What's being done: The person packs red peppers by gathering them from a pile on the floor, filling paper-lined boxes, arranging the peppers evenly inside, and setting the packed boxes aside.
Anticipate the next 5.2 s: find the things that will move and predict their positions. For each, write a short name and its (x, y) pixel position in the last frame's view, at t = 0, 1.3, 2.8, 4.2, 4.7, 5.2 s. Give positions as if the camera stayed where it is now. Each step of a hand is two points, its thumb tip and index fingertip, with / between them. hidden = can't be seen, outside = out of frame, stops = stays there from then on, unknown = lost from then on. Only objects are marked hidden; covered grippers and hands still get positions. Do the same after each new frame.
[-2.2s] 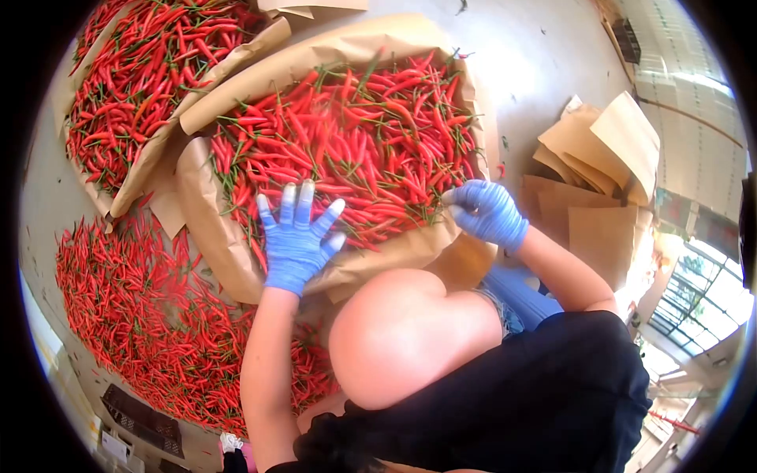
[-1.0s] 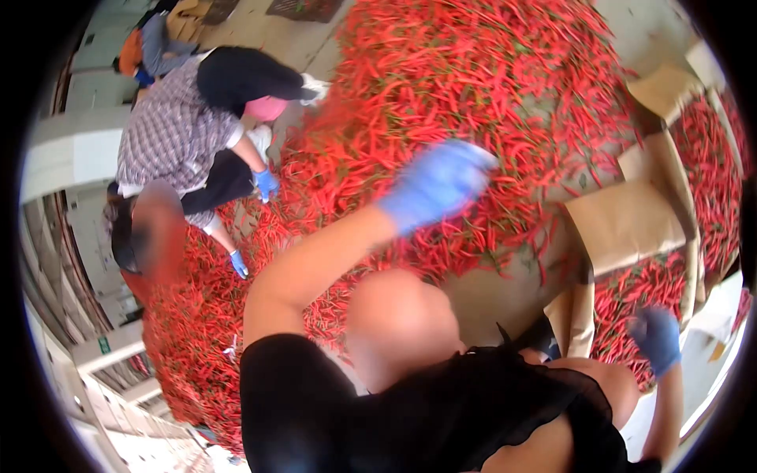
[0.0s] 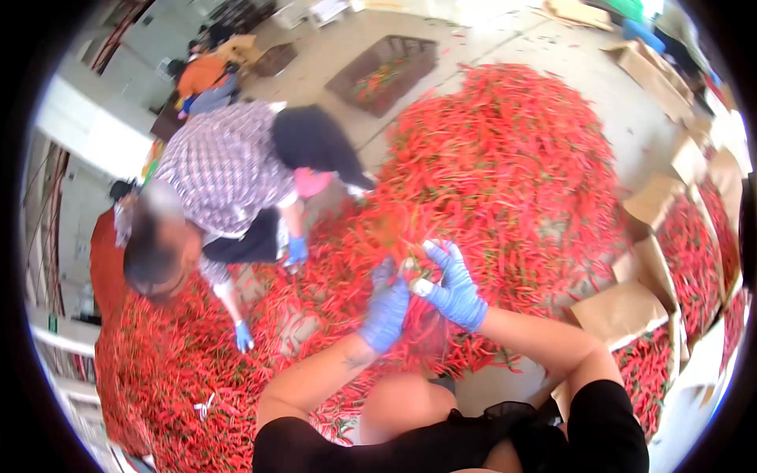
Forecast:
left hand: (407, 266)/(405, 254) (615, 376)/(633, 368) (487, 321)/(492, 314) (358, 319)/(355, 309) (432, 315)/(438, 307) (523, 321)/(529, 308)
right hand: (414, 290)/(427, 245) (625, 435)/(640, 423) (663, 398)/(665, 395) (504, 322)/(499, 308) (620, 365)/(619, 359) (652, 388)/(658, 383)

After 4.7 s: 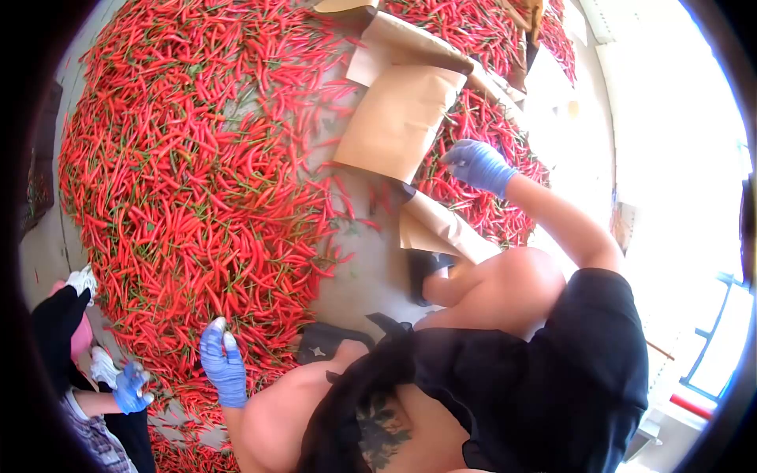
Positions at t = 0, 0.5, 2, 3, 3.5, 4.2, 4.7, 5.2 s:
handful of red peppers: hidden hidden (140, 342) (121, 333) (47, 280) (533, 160) hidden hidden
left hand: (223, 337)/(218, 324) (273, 300)/(263, 270) (134, 362)/(135, 358) (127, 389)/(126, 367) (67, 323)/(77, 269) (521, 155)/(519, 126) (488, 157)/(495, 139) (477, 175)/(484, 151)
right hand: (452, 169)/(444, 164) (524, 176)/(526, 166) (132, 330)/(119, 285) (137, 319)/(132, 294) (108, 321)/(83, 205) (553, 170)/(547, 163) (533, 196)/(538, 177) (519, 211)/(530, 191)

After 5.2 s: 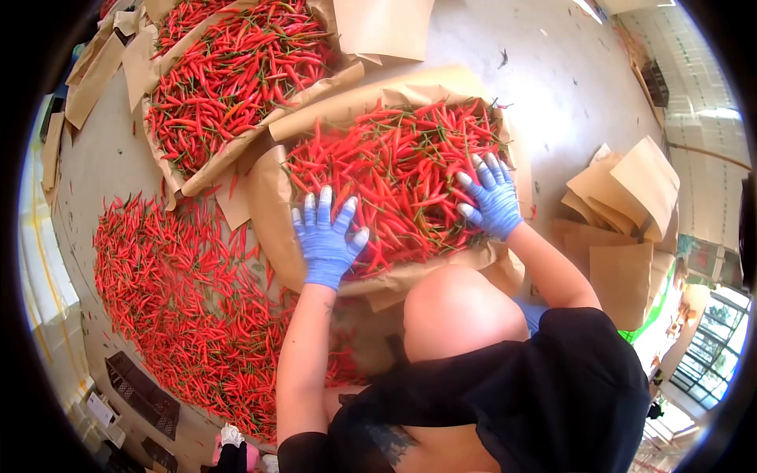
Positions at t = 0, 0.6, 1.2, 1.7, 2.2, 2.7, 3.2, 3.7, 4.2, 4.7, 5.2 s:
paper-lined box of red peppers: (396, 183) (396, 183) (401, 181) (436, 120) (445, 104) (460, 90) stops
left hand: (367, 230)/(354, 199) (382, 224)/(374, 195) (303, 271)/(310, 268) (404, 236)/(409, 234) (360, 244)/(356, 222) (238, 357)/(231, 349) (297, 319)/(298, 314) (202, 364)/(203, 349) (217, 194)/(217, 192) (153, 257)/(152, 251) (150, 122)/(143, 119)
right hand: (455, 208)/(454, 173) (403, 146)/(404, 117) (477, 263)/(465, 264) (542, 151)/(542, 148) (275, 184)/(268, 173) (216, 340)/(205, 327) (248, 310)/(232, 297) (216, 234)/(215, 218) (224, 173)/(231, 166) (227, 144)/(243, 145) (299, 120)/(309, 121)

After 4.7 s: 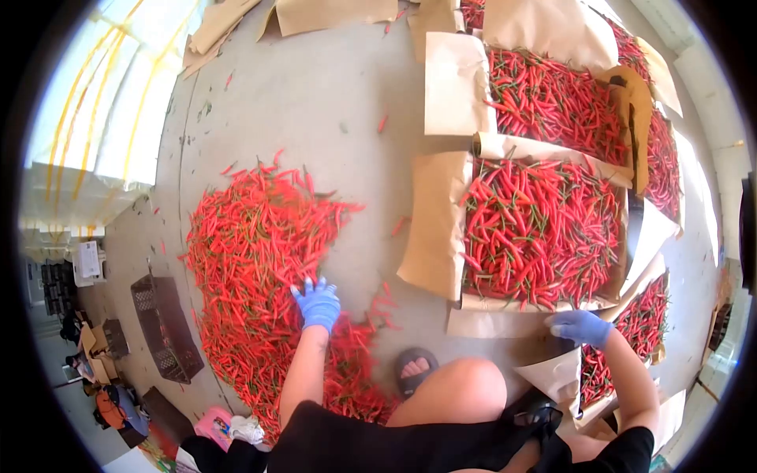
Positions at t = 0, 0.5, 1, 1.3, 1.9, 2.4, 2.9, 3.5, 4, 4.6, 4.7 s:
paper-lined box of red peppers: (542, 231) (542, 231) (537, 231) (532, 238) (455, 214) (446, 225) (447, 224) (413, 184) (338, 65) (326, 29) (326, 29)
left hand: (336, 291)/(334, 281) (413, 144)/(401, 127) (363, 275)/(364, 262) (442, 283)/(429, 270) (344, 198)/(349, 182) (282, 231)/(280, 218) (328, 273)/(335, 252) (383, 271)/(387, 272) (353, 111)/(351, 109) (489, 125)/(468, 111) (491, 122)/(469, 111)
right hand: (552, 331)/(547, 326) (580, 333)/(577, 329) (621, 250)/(622, 250) (610, 269)/(604, 269) (544, 271)/(544, 272) (527, 302)/(525, 301) (531, 291)/(529, 291) (482, 267)/(480, 267) (401, 107)/(421, 98) (610, 319)/(624, 314) (597, 323)/(614, 324)

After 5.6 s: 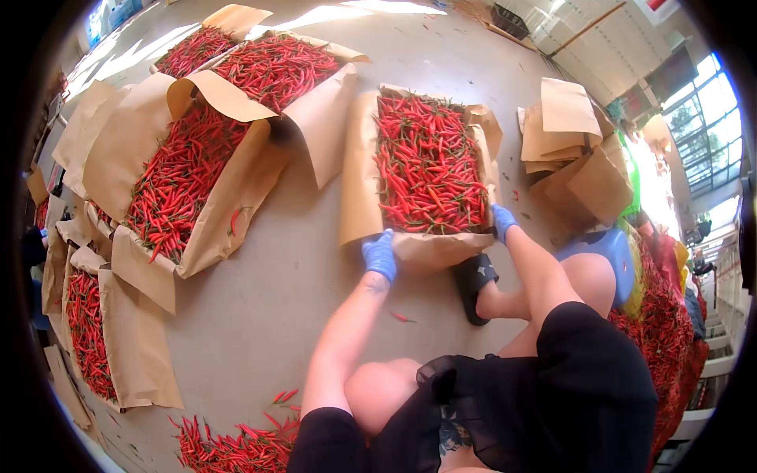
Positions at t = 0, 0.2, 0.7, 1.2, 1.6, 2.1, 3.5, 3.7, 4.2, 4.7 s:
paper-lined box of red peppers: (428, 166) (391, 175) (276, 297) (214, 359) (165, 377) (145, 364) (114, 346) stops
paper-lined box of red peppers: (187, 177) (187, 177) (187, 177) (187, 177) (187, 177) (187, 177) (187, 177) (183, 184) (152, 175) (123, 174)
left hand: (389, 228)/(382, 226) (330, 234)/(322, 231) (178, 377)/(175, 373) (253, 455)/(253, 450) (232, 457)/(221, 461) (188, 415)/(193, 407) (175, 286)/(187, 287) (185, 250)/(206, 247) (139, 248)/(149, 246) (253, 235)/(250, 234)
right hand: (490, 201)/(486, 210) (462, 244)/(466, 254) (355, 230)/(351, 226) (298, 338)/(300, 322) (199, 321)/(198, 308) (175, 306)/(178, 294) (238, 164)/(251, 175) (236, 152)/(243, 161) (183, 156)/(185, 166) (151, 167)/(152, 177)

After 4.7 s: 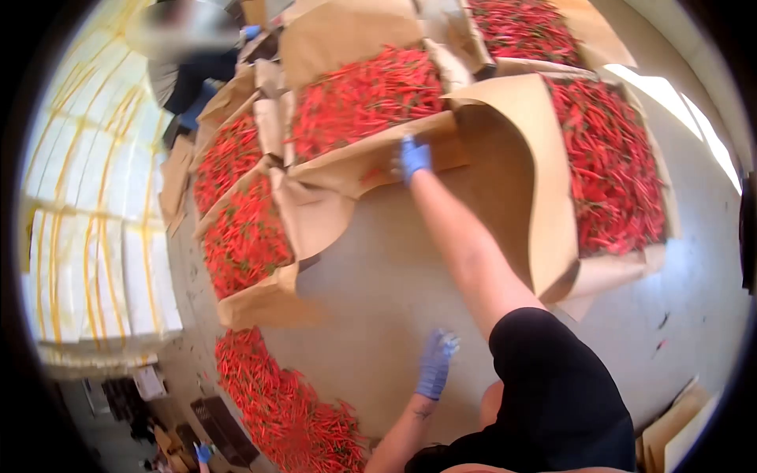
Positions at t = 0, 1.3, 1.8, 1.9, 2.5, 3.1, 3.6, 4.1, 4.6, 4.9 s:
paper-lined box of red peppers: (606, 166) (620, 126) (515, 23) (515, 23) hidden hidden hidden hidden hidden hidden
left hand: (451, 338)/(449, 327) (496, 255)/(491, 237) (344, 448)/(336, 438) outside/(333, 463) outside outside outside unknown
right hand: (406, 135)/(401, 146) (607, 187)/(603, 196) (531, 154)/(528, 150) (501, 226)/(499, 217) (426, 459)/(420, 454) (349, 456)/(351, 455) (306, 453)/(311, 453) outside unknown

